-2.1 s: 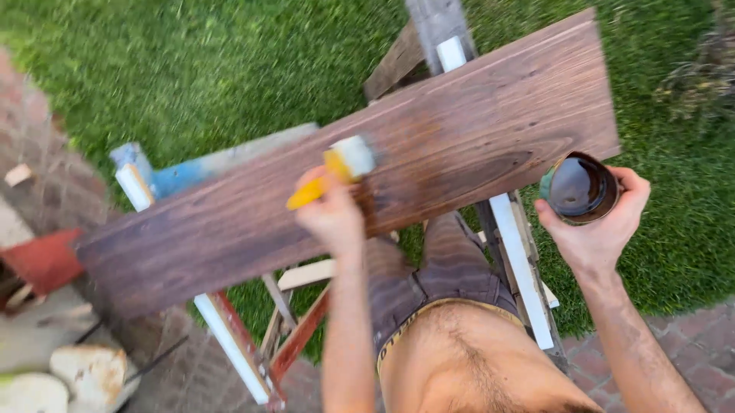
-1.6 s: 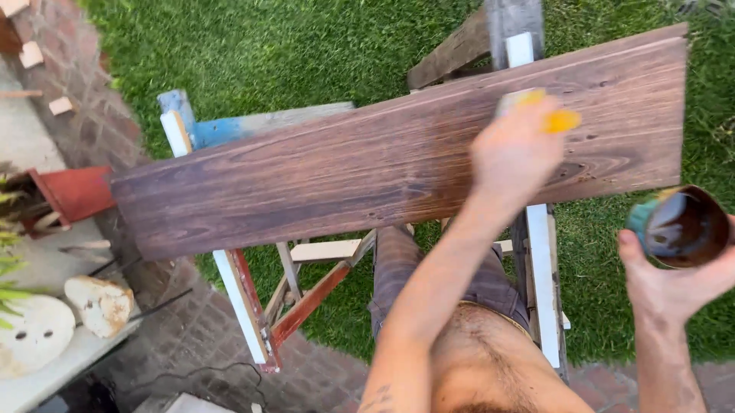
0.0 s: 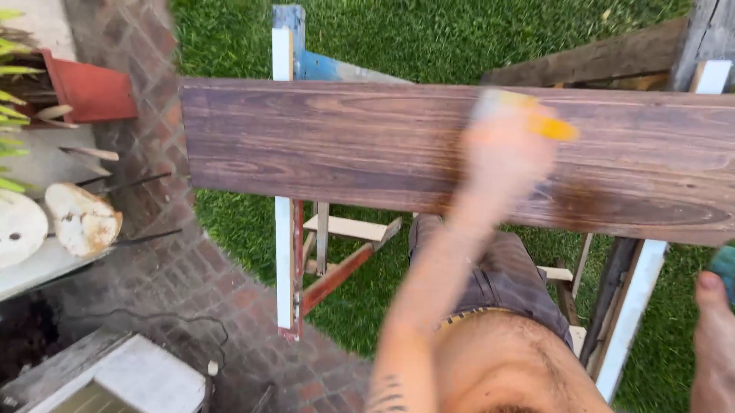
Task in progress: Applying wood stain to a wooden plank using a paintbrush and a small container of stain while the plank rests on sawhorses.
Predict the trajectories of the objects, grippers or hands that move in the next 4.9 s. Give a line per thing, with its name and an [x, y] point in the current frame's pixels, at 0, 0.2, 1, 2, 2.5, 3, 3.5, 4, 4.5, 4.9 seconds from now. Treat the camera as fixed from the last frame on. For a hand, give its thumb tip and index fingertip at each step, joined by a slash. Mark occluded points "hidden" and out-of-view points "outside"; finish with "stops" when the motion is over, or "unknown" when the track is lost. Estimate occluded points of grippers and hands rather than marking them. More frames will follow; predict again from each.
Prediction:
yellow-handled paintbrush: [519, 110] [568, 121] [645, 203] outside outside [679, 247] outside outside outside outside
left hand: [527, 137]/[540, 123] [579, 126]/[566, 115] [641, 214]/[647, 203] outside outside [694, 238]/[683, 243] outside outside outside outside

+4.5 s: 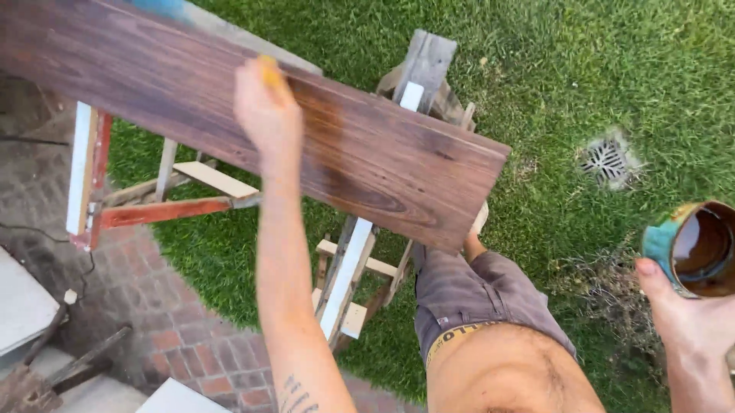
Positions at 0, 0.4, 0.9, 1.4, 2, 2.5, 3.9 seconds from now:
yellow-handled paintbrush: [270, 73] [507, 184] [475, 235] [681, 367] [599, 343] [450, 200] [449, 256]
small open tin can of wood stain: [694, 249] [675, 261] [709, 288] [649, 307] [648, 311] [604, 262] [628, 288]
left hand: [272, 68]/[279, 66] [502, 211]/[516, 198] [468, 264]/[482, 252] [682, 372]/[689, 367] [574, 341]/[578, 337] [441, 204]/[437, 201] [447, 261]/[441, 255]
right hand: [645, 261]/outside [628, 265]/[715, 250] [649, 290]/outside [604, 312]/[681, 287] [612, 323]/[682, 295] [569, 274]/[638, 250] [598, 298]/[654, 278]

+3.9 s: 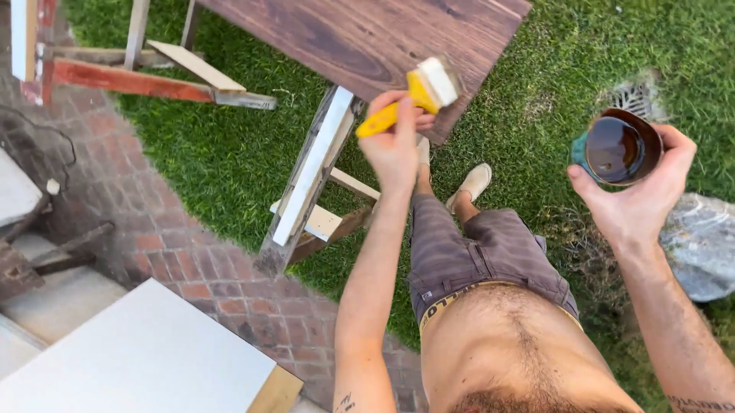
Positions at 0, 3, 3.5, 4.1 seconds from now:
yellow-handled paintbrush: [416, 96] [451, 62] [454, 8] outside
small open tin can of wood stain: [618, 148] [690, 148] outside outside
left hand: [412, 100]/[407, 95] [445, 106]/[450, 89] [462, 51]/[469, 28] outside
right hand: [578, 165]/[654, 131] [664, 144]/outside [710, 111]/outside [706, 97]/outside

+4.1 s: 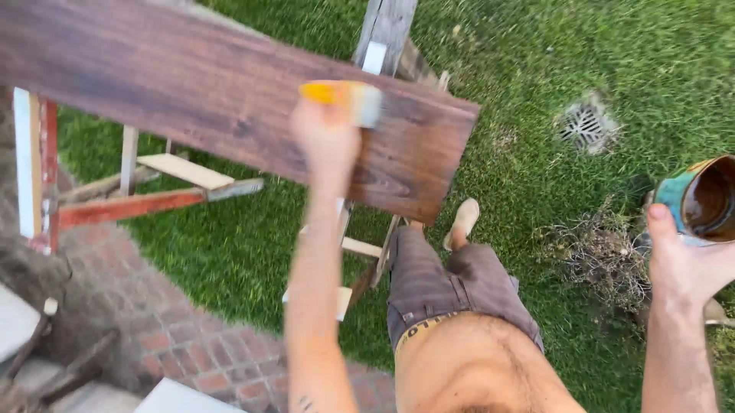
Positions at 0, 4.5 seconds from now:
yellow-handled paintbrush: [347, 100] [222, 51]
left hand: [343, 93]/[346, 93] [234, 63]/[228, 53]

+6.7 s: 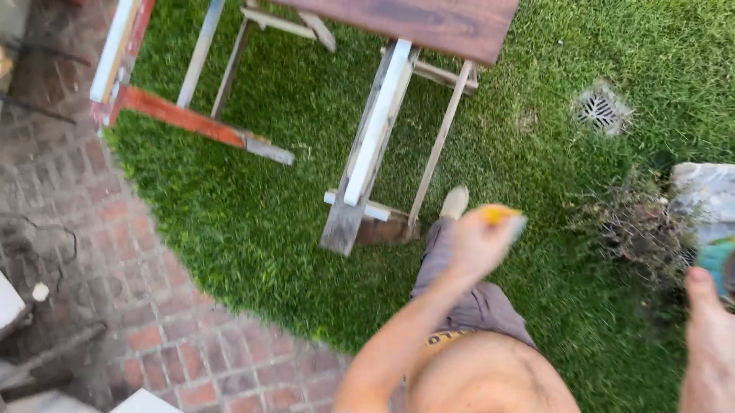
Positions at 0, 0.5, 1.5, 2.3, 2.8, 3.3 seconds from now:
yellow-handled paintbrush: [501, 216] [309, 349] outside outside outside outside
small open tin can of wood stain: hidden [500, 338] [62, 276] outside [29, 89] outside
left hand: [516, 219]/[517, 212] [300, 346]/[307, 344] outside outside outside outside

